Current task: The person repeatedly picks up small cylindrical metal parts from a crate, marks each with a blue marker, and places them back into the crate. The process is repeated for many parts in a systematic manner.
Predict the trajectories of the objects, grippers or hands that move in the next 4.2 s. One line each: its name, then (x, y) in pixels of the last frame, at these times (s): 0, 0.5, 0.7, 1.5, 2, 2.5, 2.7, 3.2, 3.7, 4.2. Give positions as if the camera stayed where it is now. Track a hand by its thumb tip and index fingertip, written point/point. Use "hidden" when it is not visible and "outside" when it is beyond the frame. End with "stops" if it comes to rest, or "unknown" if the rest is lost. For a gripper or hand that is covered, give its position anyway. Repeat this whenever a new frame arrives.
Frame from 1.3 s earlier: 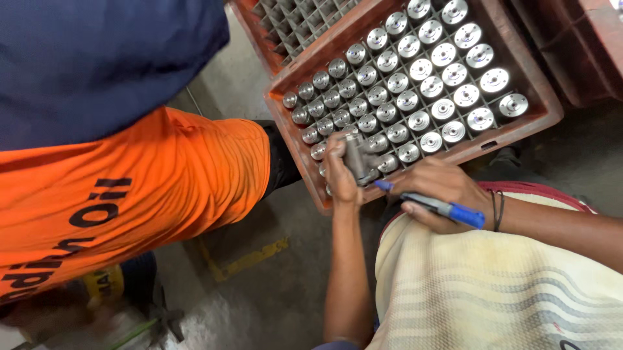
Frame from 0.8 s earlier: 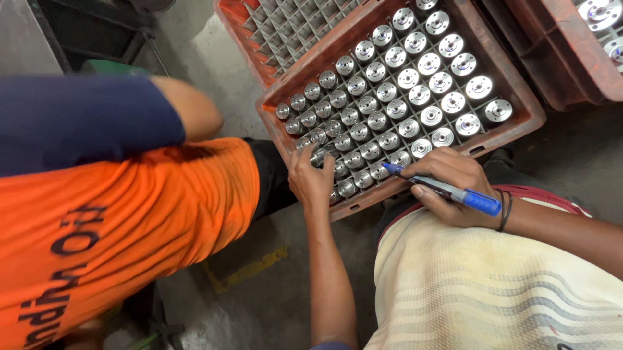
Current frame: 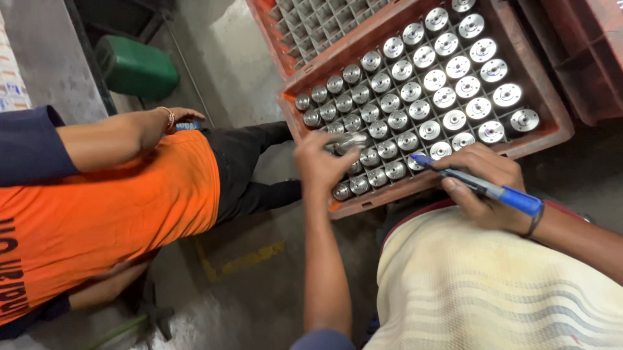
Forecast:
blue marker: (477, 185) (440, 217) (445, 213) (471, 190) (450, 208) (457, 204) (483, 186) (470, 204) (464, 207) (505, 184)
cylindrical metal part: (349, 143) (383, 158) (383, 162) (371, 149) (362, 140) stops
cylindrical metal part: (379, 129) (379, 129) (379, 129) (378, 131) (398, 149) (388, 150) (374, 139) (375, 136) stops
cylindrical metal part: (398, 120) (398, 120) (398, 120) (398, 120) (398, 120) (398, 120) (398, 120) (384, 129) (407, 148) (396, 130)
left hand: (357, 145)/(344, 132) (363, 141)/(389, 134) (380, 146)/(381, 134) (388, 139)/(364, 130) (383, 127)/(402, 130) (381, 132)/(390, 128) (383, 143)/(371, 128) (359, 126)/(371, 105) (411, 133)/(406, 126) (412, 135)/(393, 115)
right hand: (447, 179)/(440, 164) (417, 203)/(411, 191) (423, 201)/(418, 190) (445, 185)/(438, 168) (429, 194)/(425, 181) (433, 197)/(426, 183) (453, 177)/(448, 160) (445, 192)/(440, 176) (443, 196)/(439, 182) (475, 175)/(473, 158)

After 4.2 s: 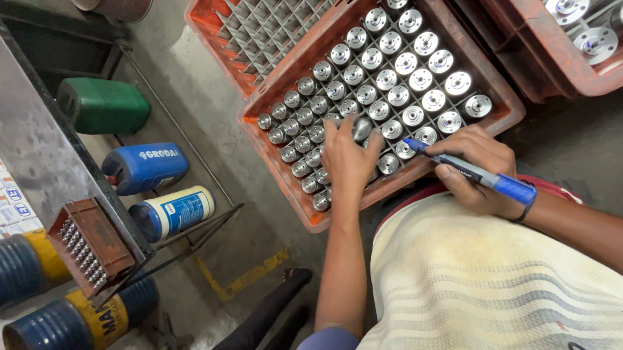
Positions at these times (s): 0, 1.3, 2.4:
blue marker: (470, 170) (470, 173) (489, 160)
cylindrical metal part: (379, 111) (369, 125) hidden
cylindrical metal part: (398, 96) (398, 96) (403, 127)
left hand: (378, 132)/(356, 116) (376, 120)/(366, 120) (386, 101)/(401, 94)

